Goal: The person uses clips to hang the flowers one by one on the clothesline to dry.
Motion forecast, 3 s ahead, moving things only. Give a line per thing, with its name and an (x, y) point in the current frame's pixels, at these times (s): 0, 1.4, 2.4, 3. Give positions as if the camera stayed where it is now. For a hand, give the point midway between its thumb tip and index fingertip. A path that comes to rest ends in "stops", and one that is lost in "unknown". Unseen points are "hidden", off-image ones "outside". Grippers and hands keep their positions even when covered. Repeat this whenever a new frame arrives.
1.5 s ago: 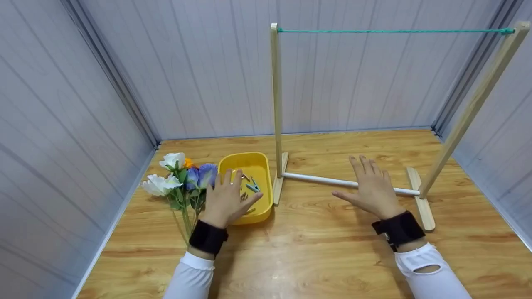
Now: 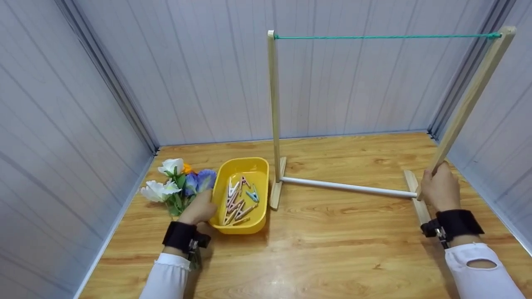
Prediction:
yellow plastic tub: (241, 195) (287, 223) (317, 234) (325, 243)
wooden clothesline rack: (348, 187) (305, 189) (297, 195) (297, 195)
white clothes clip: (232, 190) (289, 216) (317, 226) (325, 236)
left hand: (214, 199) (261, 200) (291, 203) (294, 213)
right hand: (427, 167) (371, 161) (328, 187) (315, 210)

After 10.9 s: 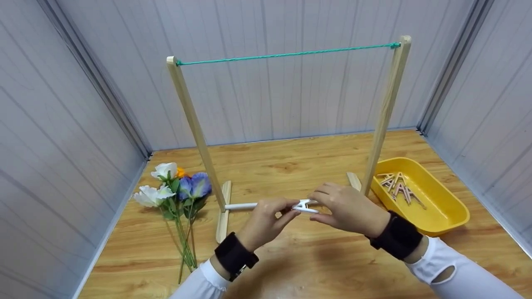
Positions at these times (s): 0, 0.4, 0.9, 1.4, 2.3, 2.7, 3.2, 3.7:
white clothes clip: (305, 206) (305, 206) (310, 201) (315, 200) (313, 205) (313, 206) (314, 205) (309, 197)
blue-purple flower: (194, 186) (194, 186) (194, 186) (194, 186) (195, 187) (195, 183) (208, 179) (208, 202)
left hand: (299, 207) (297, 206) (266, 196) (212, 192) (191, 219) (196, 212) (201, 194) (205, 182)
right hand: (306, 208) (309, 207) (317, 203) (323, 205) (321, 210) (321, 210) (321, 209) (316, 200)

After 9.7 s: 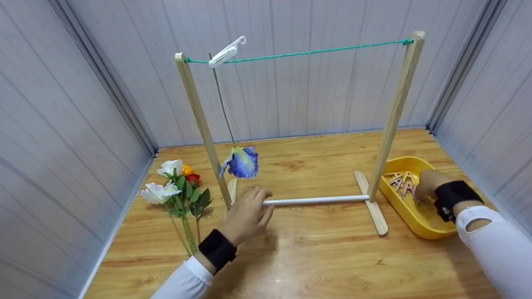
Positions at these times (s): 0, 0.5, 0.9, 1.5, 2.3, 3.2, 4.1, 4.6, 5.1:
pale pink clothes clip: hidden hidden (415, 194) (420, 171) (366, 175) (312, 215) (310, 210) (312, 211) (312, 215)
left hand: (271, 200) (272, 201) (272, 203) (274, 202) (289, 203) (305, 214) (274, 211) (221, 215) (201, 223)
right hand: (420, 195) (421, 199) (426, 198) (418, 180) (368, 180) (313, 214) (315, 213) (319, 216) (318, 219)

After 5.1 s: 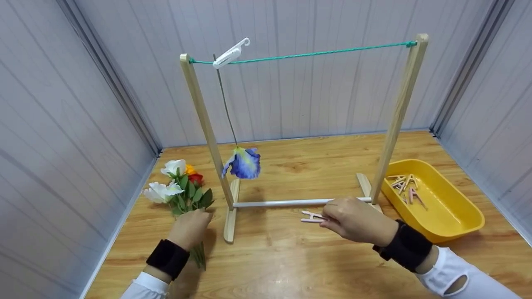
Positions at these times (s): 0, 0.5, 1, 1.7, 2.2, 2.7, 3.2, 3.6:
pale pink clothes clip: (313, 217) (313, 218) (313, 217) (314, 216) (315, 215) (316, 202) (313, 171) (307, 148)
red rose: (195, 179) (196, 179) (195, 180) (195, 183) (209, 187) (233, 206) (261, 228) (268, 220)
left hand: (202, 223) (203, 226) (205, 228) (218, 213) (224, 201) (234, 184) (247, 161) (260, 154)
right hand: (320, 222) (319, 222) (319, 222) (320, 221) (321, 220) (322, 207) (319, 177) (313, 152)

